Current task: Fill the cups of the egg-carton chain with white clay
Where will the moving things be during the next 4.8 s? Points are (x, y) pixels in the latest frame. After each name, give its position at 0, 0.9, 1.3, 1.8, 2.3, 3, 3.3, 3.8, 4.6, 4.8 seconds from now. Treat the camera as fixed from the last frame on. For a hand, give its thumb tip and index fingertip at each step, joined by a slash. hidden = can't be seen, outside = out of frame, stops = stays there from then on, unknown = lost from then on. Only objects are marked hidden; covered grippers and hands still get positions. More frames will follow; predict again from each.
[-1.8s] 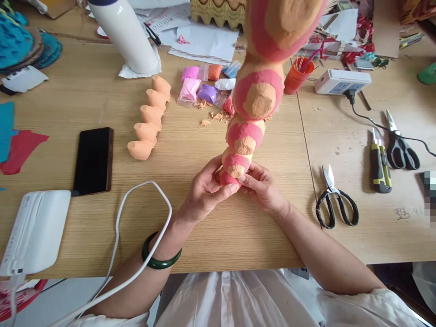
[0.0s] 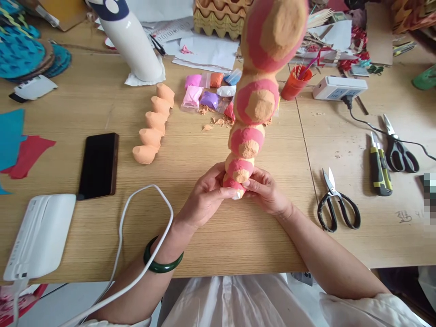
pink and orange egg-carton chain: (248, 136) (242, 146) (248, 128) (250, 129) (245, 132) (249, 131) (236, 144) (252, 126) (244, 129) (244, 130)
left hand: (240, 190)/(242, 171) (240, 190)/(239, 173) (239, 191)/(245, 163) (242, 192)/(240, 158) (242, 187)/(239, 162) (235, 186)/(242, 162) (240, 190)/(241, 174) (231, 188)/(239, 159) (244, 187)/(241, 165) (243, 189)/(241, 165)

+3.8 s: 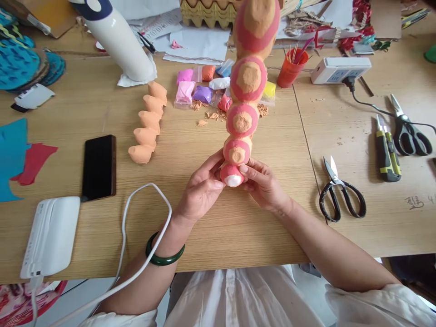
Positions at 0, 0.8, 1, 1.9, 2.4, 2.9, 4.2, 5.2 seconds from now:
pink and orange egg-carton chain: (243, 116) (234, 121) (235, 121) (234, 123) (236, 122) (236, 126) (247, 121) (251, 124)
left hand: (225, 181)/(232, 152) (238, 180)/(235, 158) (237, 182)/(235, 158) (238, 184)/(232, 159) (238, 187)/(232, 152) (232, 175)/(234, 154) (230, 174)/(230, 145) (239, 182)/(229, 150)
right hand: (236, 165)/(238, 169) (236, 165)/(241, 173) (235, 167)/(239, 173) (235, 166)/(241, 175) (235, 166)/(242, 174) (237, 165)/(244, 174) (237, 163)/(241, 171) (238, 165)/(244, 176)

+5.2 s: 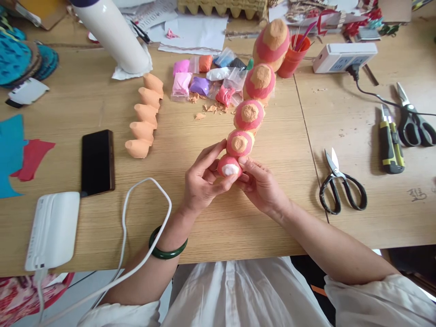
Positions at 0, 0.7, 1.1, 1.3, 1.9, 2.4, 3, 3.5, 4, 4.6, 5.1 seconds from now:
pink and orange egg-carton chain: (249, 114) (250, 118) (253, 117) (250, 114) (242, 113) (239, 118) (237, 118) (239, 118) (238, 119) (244, 119) (239, 116)
left hand: (238, 175)/(228, 142) (234, 172)/(230, 141) (236, 173)/(231, 140) (228, 170)/(231, 139) (231, 165)/(230, 138) (234, 168)/(230, 142) (238, 171)/(233, 143) (233, 167)/(236, 140) (241, 175)/(230, 138) (227, 165)/(231, 137) (237, 177)/(240, 154)

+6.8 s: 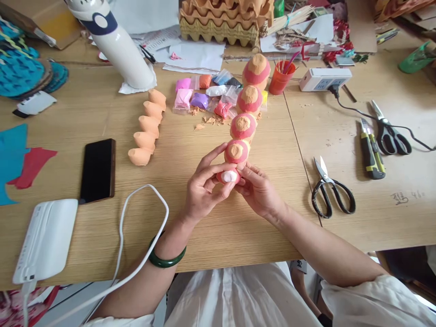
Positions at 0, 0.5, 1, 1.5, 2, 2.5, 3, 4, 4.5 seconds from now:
pink and orange egg-carton chain: (244, 125) (245, 126) (238, 127) (237, 129) (243, 124) (242, 124) (241, 120) (232, 128) (233, 129)
left hand: (235, 184)/(236, 168) (236, 185)/(238, 163) (235, 185)/(237, 161) (230, 181)/(237, 163) (225, 175)/(226, 142) (224, 172)/(229, 145) (228, 179)/(229, 146) (230, 181)/(234, 162) unknown
right hand: (235, 163)/(240, 173) (235, 163)/(240, 172) (235, 163)/(238, 169) (234, 163)/(238, 170) (239, 162)/(242, 168) (238, 161)/(240, 166) (236, 166)/(237, 171) (229, 173)/(234, 172) (228, 172)/(232, 170)

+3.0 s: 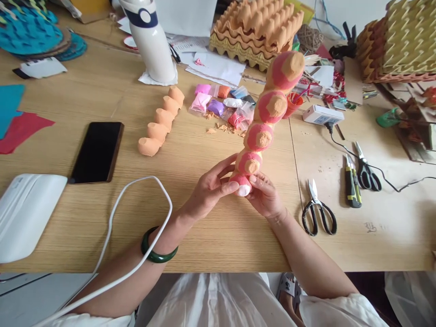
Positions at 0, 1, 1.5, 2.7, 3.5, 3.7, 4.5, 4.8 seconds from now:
pink and orange egg-carton chain: (259, 135) (250, 140) (251, 141) (247, 139) (250, 139) (247, 139) (246, 138) (241, 141)
left hand: (238, 184)/(242, 155) (240, 187)/(243, 170) unknown
right hand: (248, 174)/(244, 179) (241, 179)/(241, 179) (239, 178)/(240, 177) (239, 174)/(241, 179) (246, 170)/(249, 178) (249, 171)/(249, 177) (245, 177)/(243, 179) (237, 179)/(239, 178)

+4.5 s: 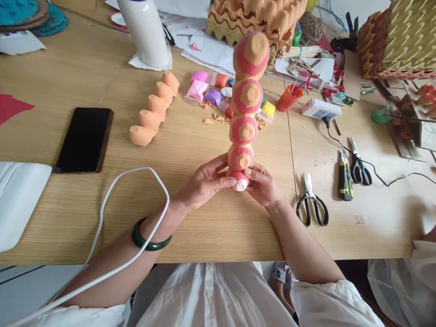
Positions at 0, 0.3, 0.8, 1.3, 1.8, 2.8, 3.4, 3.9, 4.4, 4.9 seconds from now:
pink and orange egg-carton chain: (244, 128) (239, 131) (234, 142) (228, 153) stops
small lump of white clay: hidden hidden hidden (256, 164) hidden hidden hidden hidden (249, 159) (245, 174)
left hand: (239, 178)/(244, 157) (236, 176)/(241, 163) (234, 167)/(233, 158) (224, 165)/(222, 163) (234, 172)/(243, 160) (237, 174)/(238, 169) (235, 172)/(237, 170) (234, 172)/(235, 173) (226, 169)/(222, 166) (214, 194)/(211, 192)
right hand: (242, 169)/(240, 171) (235, 170)/(236, 170) (228, 168)/(242, 180) (252, 166)/(251, 157) (244, 166)/(244, 157) (241, 168)/(237, 175) (240, 166)/(237, 176) (239, 168)/(237, 177) (251, 151)/(247, 164) (228, 185)/(246, 195)

